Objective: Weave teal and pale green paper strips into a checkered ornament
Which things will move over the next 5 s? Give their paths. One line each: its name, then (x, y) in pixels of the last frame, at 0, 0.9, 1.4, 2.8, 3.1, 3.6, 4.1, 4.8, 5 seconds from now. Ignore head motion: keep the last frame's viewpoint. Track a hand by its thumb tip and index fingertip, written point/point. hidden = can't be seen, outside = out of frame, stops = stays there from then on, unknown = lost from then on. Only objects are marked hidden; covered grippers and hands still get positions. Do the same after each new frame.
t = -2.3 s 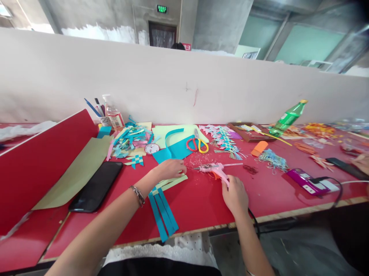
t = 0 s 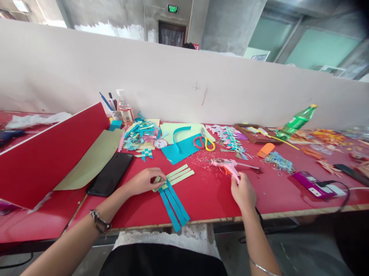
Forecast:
pink hot glue gun: (229, 166) (212, 166) (192, 169) (198, 165) (202, 163) (197, 163) (189, 166) (203, 160) (213, 158)
left hand: (164, 183)/(166, 182) (155, 191)/(162, 188) (155, 191)/(162, 188) (155, 190)/(162, 188) (155, 191)/(162, 188) (156, 190)/(162, 188) (155, 190)/(162, 188) (156, 193)/(162, 188) (156, 192)/(162, 185)
right hand: (235, 178)/(237, 174) (209, 179)/(220, 172) (193, 181)/(199, 171) (204, 175)/(208, 168) (209, 173)/(212, 166) (198, 177)/(207, 166) (195, 177)/(200, 168) (203, 173)/(211, 164) (218, 172)/(220, 164)

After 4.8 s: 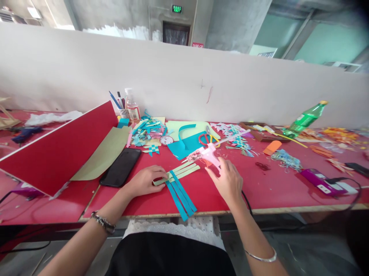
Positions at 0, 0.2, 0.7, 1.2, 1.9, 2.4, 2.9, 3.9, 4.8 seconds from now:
pink hot glue gun: (208, 155) (219, 153) (231, 154) (226, 159) (216, 168) (211, 164) (226, 160) (232, 162) (200, 163)
left hand: (164, 185)/(169, 181) (163, 184)/(169, 178) (170, 169)/(169, 166) (224, 207)/(234, 237) (198, 205)/(195, 230) (198, 198)/(214, 217) (182, 175)/(183, 169) (174, 172)/(172, 174) (164, 176)/(167, 178)
right hand: (209, 167)/(216, 158) (223, 165)/(225, 159) (230, 169)/(234, 164) (223, 175)/(230, 162) (216, 182)/(221, 173) (214, 178)/(217, 168) (224, 171)/(227, 165) (230, 170)/(228, 170) (199, 174)/(202, 164)

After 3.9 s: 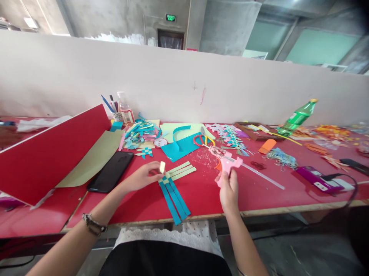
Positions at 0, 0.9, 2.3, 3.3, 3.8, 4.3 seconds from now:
pink hot glue gun: (227, 162) (195, 164) (205, 161) (216, 159) (232, 157) (230, 159)
left hand: (166, 175)/(164, 177) (157, 179)/(159, 181) (157, 179)/(158, 182) (157, 180)/(158, 182) (156, 180)/(158, 181) (160, 184)/(164, 178)
right hand: (224, 171)/(222, 171) (193, 176)/(197, 165) (208, 172)/(207, 163) (219, 168)/(219, 160) (226, 163)/(231, 163) (224, 159)/(223, 158)

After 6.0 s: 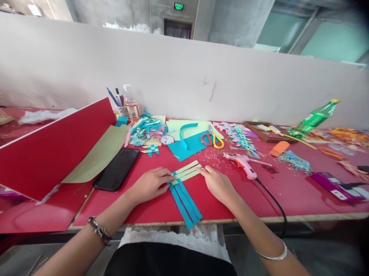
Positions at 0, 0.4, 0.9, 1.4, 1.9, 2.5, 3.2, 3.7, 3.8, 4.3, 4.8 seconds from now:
woven teal and pale green paper strips: (177, 181) (177, 181) (177, 181) (176, 181) (176, 180) (174, 182) (165, 181) (166, 165) (166, 162) (176, 141) (174, 154)
left hand: (169, 184)/(178, 180) (169, 184)/(177, 180) (169, 184)/(177, 180) (169, 184)/(177, 180) (171, 175)/(171, 171) (172, 179)/(171, 176) (166, 175)/(163, 178) (166, 157)/(163, 161) (165, 154)/(162, 159) (174, 134)/(172, 138) (171, 146)/(169, 151)
right hand: (209, 176)/(197, 168) (210, 176)/(197, 168) (208, 176)/(196, 167) (204, 175)/(199, 168) (206, 172)/(205, 173) (205, 173)/(205, 177) (205, 172)/(205, 176) (208, 171)/(205, 174) (207, 172)/(206, 175) (207, 167)/(206, 171) (188, 165)/(186, 169)

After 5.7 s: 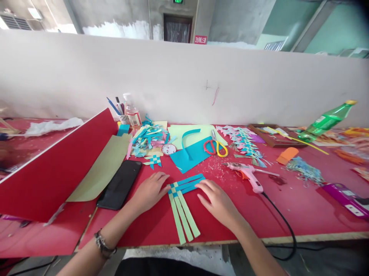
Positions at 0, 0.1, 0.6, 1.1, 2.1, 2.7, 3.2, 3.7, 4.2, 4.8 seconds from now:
woven teal and pale green paper strips: (176, 191) (176, 191) (177, 190) (175, 190) hidden (157, 154) (155, 155) (159, 156) stops
scissors with red and yellow handles: (216, 145) (216, 145) (216, 145) (214, 143) (203, 152) (195, 169) stops
left hand: (169, 186)/(172, 179) (174, 189)/(173, 182) (175, 191)/(178, 184) (175, 187)/(173, 188) unknown
right hand: (201, 194)/(194, 189) (198, 192)/(191, 190) (215, 152)/(217, 159) (210, 145)/(213, 143) (199, 160)/(202, 162) (193, 177)/(198, 170) (193, 178)/(196, 170) (193, 180)/(195, 175) (194, 178)/(198, 177) (195, 178)/(198, 177)

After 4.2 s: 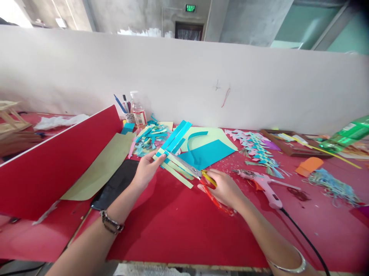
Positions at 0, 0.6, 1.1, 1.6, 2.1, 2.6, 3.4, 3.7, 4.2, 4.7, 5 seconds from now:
scissors with red and yellow handles: (201, 176) (203, 177) (203, 176) (208, 169) (208, 168) (200, 176) (199, 174) (199, 174) (199, 174) (199, 175) (201, 173)
left hand: (167, 155)/(168, 154) (168, 156)/(169, 153) (167, 156)/(169, 153) (164, 153)/(164, 157) (163, 154)/(160, 154) (159, 152)/(158, 152) (164, 154)/(162, 155) stops
right hand: (199, 185)/(204, 183) (202, 185)/(204, 184) (202, 185)/(206, 184) (206, 176)/(216, 181) (205, 175)/(214, 179) (199, 185)/(203, 179) (198, 183)/(202, 176) (199, 183)/(202, 177) (198, 184)/(201, 178) (199, 183)/(200, 179) (201, 180)/(206, 181)

